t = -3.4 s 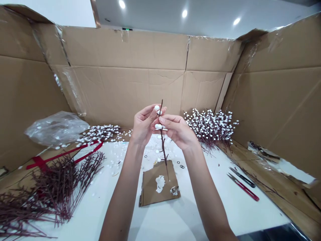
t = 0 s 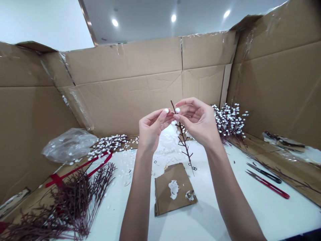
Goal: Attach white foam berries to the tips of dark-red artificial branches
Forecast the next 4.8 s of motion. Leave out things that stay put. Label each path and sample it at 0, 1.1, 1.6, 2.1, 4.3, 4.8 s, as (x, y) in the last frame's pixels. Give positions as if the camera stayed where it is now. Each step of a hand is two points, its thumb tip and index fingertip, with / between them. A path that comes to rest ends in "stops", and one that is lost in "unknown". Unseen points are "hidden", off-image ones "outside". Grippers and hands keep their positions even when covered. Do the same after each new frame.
white foam berry: (167, 110) (172, 116) (174, 117) (174, 117) hidden hidden
left hand: (168, 112)/(169, 111) (173, 118)/(174, 116) (175, 119)/(177, 117) (177, 120)/(177, 118) unknown
right hand: (173, 117)/(176, 107) (174, 123)/(185, 113) stops

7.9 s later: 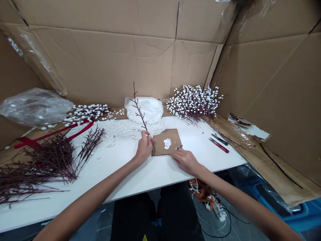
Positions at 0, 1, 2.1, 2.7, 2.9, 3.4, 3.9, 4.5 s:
bare dark-red branch: (141, 116) (152, 113) (182, 95) (179, 120) (170, 115) (163, 115) (163, 114) (166, 115)
cardboard square with white glue: (167, 143) (185, 141) (198, 138) (199, 150) (192, 143) (186, 139) stops
small glue-stained applicator scrap: (179, 147) (196, 147) (204, 148) (209, 161) (201, 152) (192, 142) (187, 133) (186, 138)
left hand: (151, 139)/(150, 136) (164, 135)/(162, 134) (186, 122)/(186, 119) (185, 139)/(182, 138) (179, 135)/(177, 134) (173, 137)/(172, 137) stops
right hand: (175, 156)/(172, 158) (198, 148)/(196, 144) (206, 147)/(205, 148) (210, 157)/(208, 159) (202, 149)/(200, 151) (193, 142)/(193, 145) (188, 132)/(186, 134) (188, 136)/(187, 139)

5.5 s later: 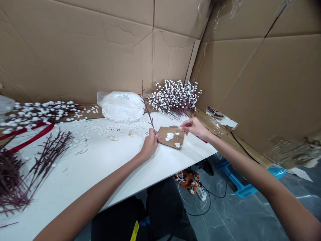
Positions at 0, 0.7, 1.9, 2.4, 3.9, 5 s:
bare dark-red branch: (148, 112) (148, 111) (129, 122) (131, 122) (134, 121) (135, 120)
small glue-stained applicator scrap: (179, 131) (179, 138) (144, 115) (143, 117) (141, 120) (141, 121)
left hand: (158, 135)/(157, 136) (159, 135)/(157, 136) (140, 138)/(137, 140) (141, 139)/(138, 141) stops
right hand: (178, 130)/(179, 132) (180, 137)/(181, 139) (148, 119)/(146, 118) (148, 121)/(145, 116) (146, 123)/(142, 122) (145, 124)/(142, 123)

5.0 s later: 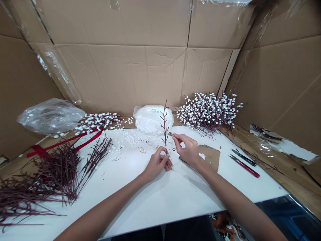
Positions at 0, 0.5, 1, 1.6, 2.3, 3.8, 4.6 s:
bare dark-red branch: (165, 133) (165, 133) (168, 133) (169, 132) (170, 132) stops
small glue-stained applicator scrap: (171, 135) (175, 131) (172, 132) (178, 127) (180, 125) (181, 125) (188, 122)
right hand: (175, 139)/(172, 137) (178, 136)/(175, 133) (176, 138)/(173, 135) (182, 132)/(180, 129) (185, 131)/(182, 127) (186, 131)/(183, 126) (193, 126)/(191, 121)

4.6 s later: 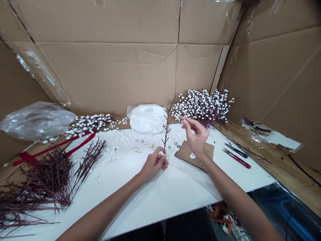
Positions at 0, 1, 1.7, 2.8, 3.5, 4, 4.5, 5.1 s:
bare dark-red branch: (167, 131) (168, 132) (170, 131) hidden (173, 133) (173, 132) stops
small glue-stained applicator scrap: (181, 120) (180, 118) (183, 118) (186, 115) (188, 114) (193, 112) (195, 110) (197, 111)
right hand: (185, 123)/(184, 119) (185, 124)/(183, 119) (188, 123)/(185, 118) (191, 119)/(190, 114) (191, 119)/(191, 113) (197, 117)/(197, 111) (198, 116)/(198, 110) (201, 116)/(201, 109)

